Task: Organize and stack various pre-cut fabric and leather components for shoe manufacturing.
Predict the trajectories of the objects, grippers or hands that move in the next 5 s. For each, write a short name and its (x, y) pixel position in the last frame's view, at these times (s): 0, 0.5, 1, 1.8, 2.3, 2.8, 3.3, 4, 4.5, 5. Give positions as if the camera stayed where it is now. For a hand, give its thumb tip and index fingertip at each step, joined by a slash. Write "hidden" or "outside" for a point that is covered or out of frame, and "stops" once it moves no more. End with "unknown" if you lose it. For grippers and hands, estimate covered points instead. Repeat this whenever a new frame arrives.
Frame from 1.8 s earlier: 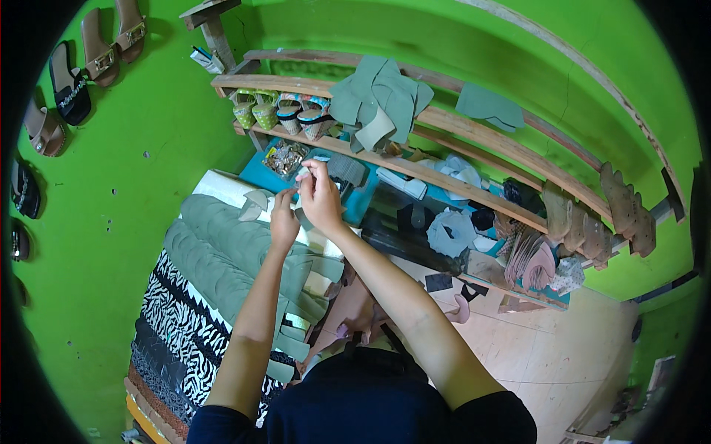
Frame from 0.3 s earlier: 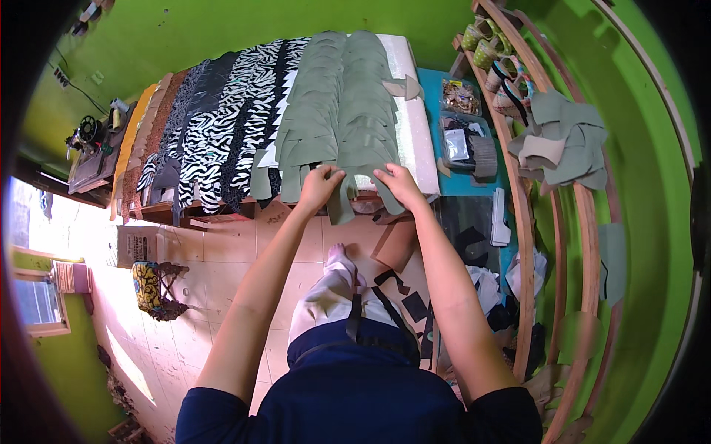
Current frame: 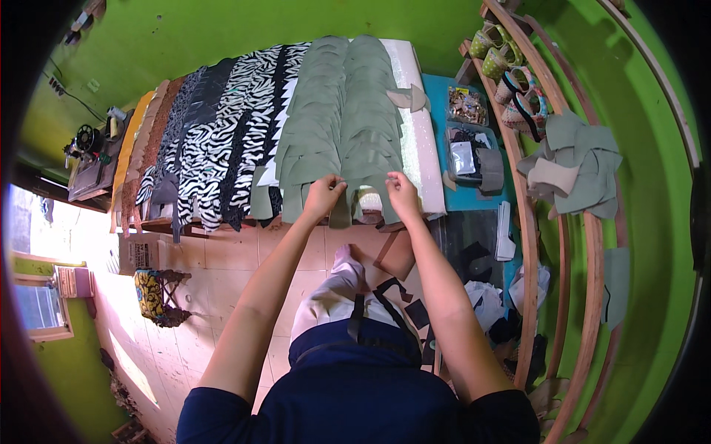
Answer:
green leather piece with beige back: (409, 98) (409, 98) (409, 98) (408, 101) (388, 120) (367, 161) (369, 183) (380, 186) stops
left hand: (344, 184)/(340, 181) (361, 189)/(363, 167) (380, 140)/(379, 131) (392, 120)/(392, 117) (385, 129)/(384, 135) (356, 165)/(352, 162) (355, 185)/(353, 175) (479, 133)/(486, 121) (573, 158)/(579, 149) (569, 152)/(584, 149)
right hand: (384, 181)/(386, 176) (371, 188)/(371, 169) (399, 129)/(405, 118) (413, 113)/(420, 107) (392, 128)/(393, 127) (381, 160)/(383, 163) (381, 191)/(389, 192) (493, 133)/(499, 125) (582, 161)/(596, 155) (573, 166)/(586, 160)

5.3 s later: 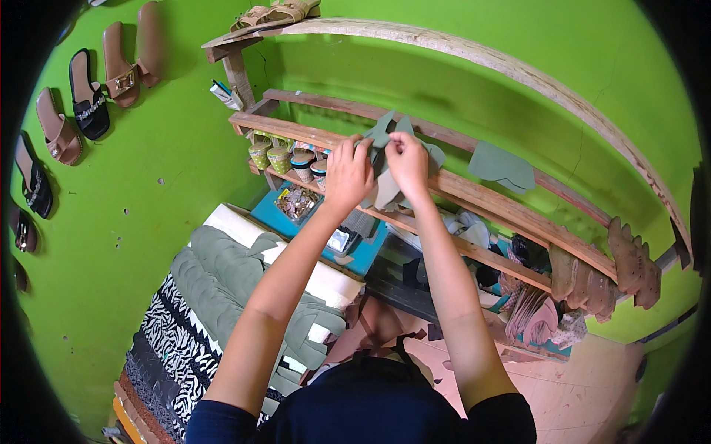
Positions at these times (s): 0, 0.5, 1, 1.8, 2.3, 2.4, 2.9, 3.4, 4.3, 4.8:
green U-shaped leather piece: (380, 135) (375, 125) (315, 158) (240, 269) (297, 323) (301, 325) (302, 325) (306, 329) (306, 329) hidden
green U-shaped leather piece: hidden hidden hidden hidden hidden hidden (253, 277) (253, 277) (266, 298) (302, 327)
left hand: (368, 163)/(371, 140) (350, 139)/(350, 127) (313, 143)/(310, 150) (232, 278)/(229, 281) (284, 333)/(285, 338) (291, 338)/(292, 342) (284, 333)/(278, 331) (270, 293)/(265, 289) (259, 292)/(250, 291) (294, 333)/(289, 335)
right hand: (392, 143)/(392, 136) (381, 109)/(378, 94) (332, 130)/(327, 118) (252, 269)/(252, 266) (300, 305)/(295, 303) (307, 310)/(303, 308) (308, 302)/(304, 299) (273, 267)/(276, 262) (266, 286)/(262, 284) (302, 320)/(297, 313)

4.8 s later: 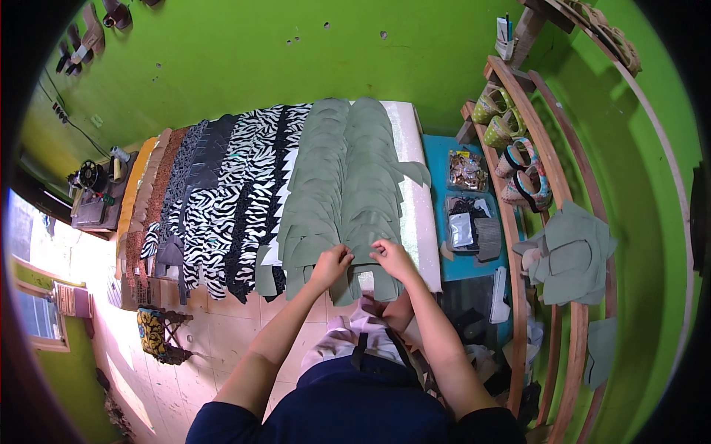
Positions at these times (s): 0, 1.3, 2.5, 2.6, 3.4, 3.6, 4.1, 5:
green curved leather piece: (412, 171) (412, 171) (371, 218) (368, 225) (369, 204) stops
green U-shaped leather piece: hidden hidden hidden hidden (585, 245) (585, 245) (589, 249) (534, 181)
left hand: (352, 256)/(346, 252) (365, 228)/(361, 215) (360, 203)/(358, 193) (357, 209)/(356, 200) (418, 251)/(422, 238) (472, 243)/(479, 229) (566, 237)/(577, 220) (512, 177)/(505, 163)
right hand: (370, 255)/(372, 245) (400, 208)/(413, 197) (376, 211)/(379, 203) (371, 218)/(374, 209) (463, 258)/(467, 251) (540, 272)/(550, 267) (588, 269)/(591, 272) (551, 194)/(557, 193)

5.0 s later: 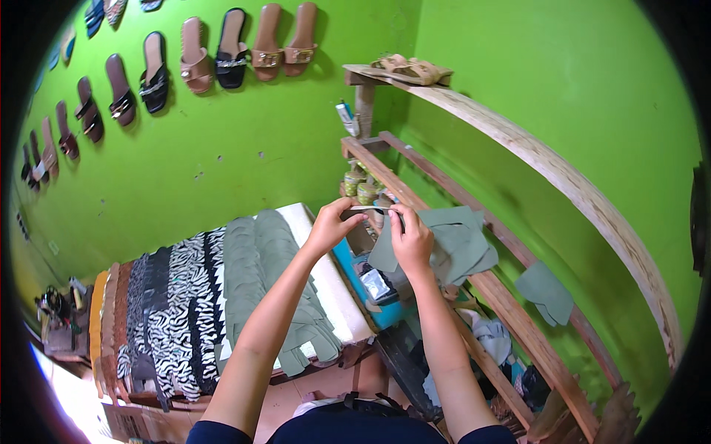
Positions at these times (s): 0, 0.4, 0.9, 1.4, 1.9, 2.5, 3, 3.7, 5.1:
green curved leather piece: (301, 299) (301, 299) (301, 299) (301, 299) (301, 299) (301, 299) (301, 299) (310, 317) (295, 269)
green U-shaped leather piece: (375, 211) (300, 234) (283, 266) (287, 238) (291, 215) (288, 209) stops
left hand: (363, 218)/(357, 211) (296, 242)/(294, 247) (271, 265)/(274, 271) (275, 244)/(276, 248) (278, 222)/(276, 225) (272, 230)/(272, 224) (275, 278)/(278, 271) (294, 322)/(294, 314) (281, 263)/(279, 263)
right hand: (390, 212)/(395, 209) (317, 228)/(320, 224) (296, 258)/(303, 256) (301, 232)/(302, 232) (303, 215)/(307, 213) (305, 222)/(303, 217) (309, 267)/(298, 258) (304, 319)/(303, 311) (296, 255)/(298, 257)

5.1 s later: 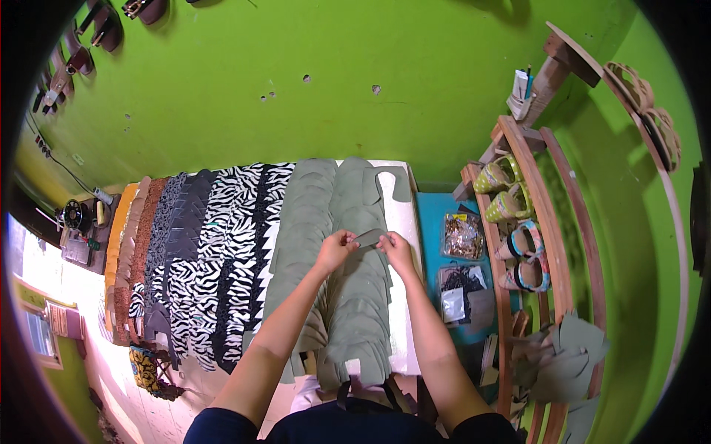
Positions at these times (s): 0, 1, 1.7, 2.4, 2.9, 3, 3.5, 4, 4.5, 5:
green curved leather piece: (369, 238) (389, 176) stops
green U-shaped leather piece: hidden hidden hidden hidden hidden hidden (573, 354) (573, 354) (577, 355) (582, 373)
left hand: (358, 242)/(354, 238) (371, 179)/(367, 181) (357, 181)/(355, 174) (339, 257)/(345, 240) (421, 289)/(436, 278) (451, 304)/(463, 294) (552, 352)/(564, 345) (554, 351)/(565, 341) (555, 347)/(571, 335) (545, 356)/(576, 306)
right hand: (379, 236)/(381, 236) (398, 181)/(404, 183) (398, 187)/(419, 183) (385, 270)/(395, 261) (443, 321)/(446, 313) (474, 341)/(480, 333) (577, 390)/(581, 387) (578, 369)/(583, 371) (587, 366)/(590, 368) (582, 378)/(587, 380)

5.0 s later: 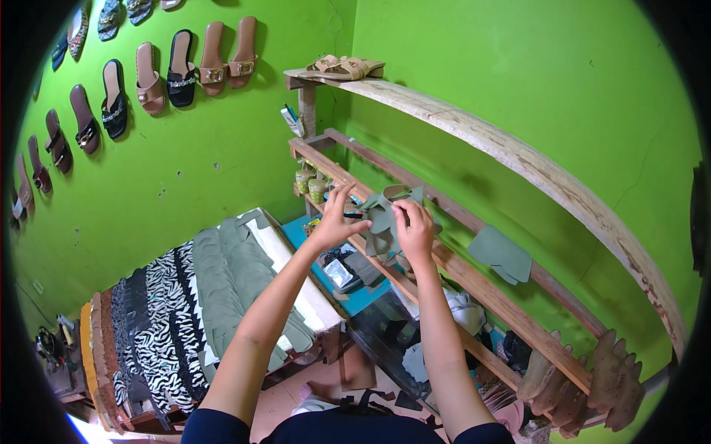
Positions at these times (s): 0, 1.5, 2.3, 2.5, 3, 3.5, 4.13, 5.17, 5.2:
green U-shaped leather piece: (389, 204) (286, 244) (247, 238) (246, 246) (250, 231) (247, 219) stops
green curved leather piece: hidden hidden hidden hidden hidden hidden (263, 299) (266, 275) (265, 268)
left hand: (369, 225)/(352, 184) (284, 258)/(281, 257) (239, 250)/(237, 251) (239, 257)/(238, 259) (243, 246)/(241, 249) (241, 237)/(238, 239) (251, 305)/(251, 302) (261, 284)/(257, 281) (259, 277)/(257, 276)
right hand: (397, 207)/(398, 204) (296, 238)/(293, 232) (265, 232)/(265, 230) (264, 239)/(264, 237) (266, 226)/(267, 226) (268, 227)/(269, 222) (277, 294)/(272, 292) (270, 278)/(270, 274) (268, 272)/(269, 268)

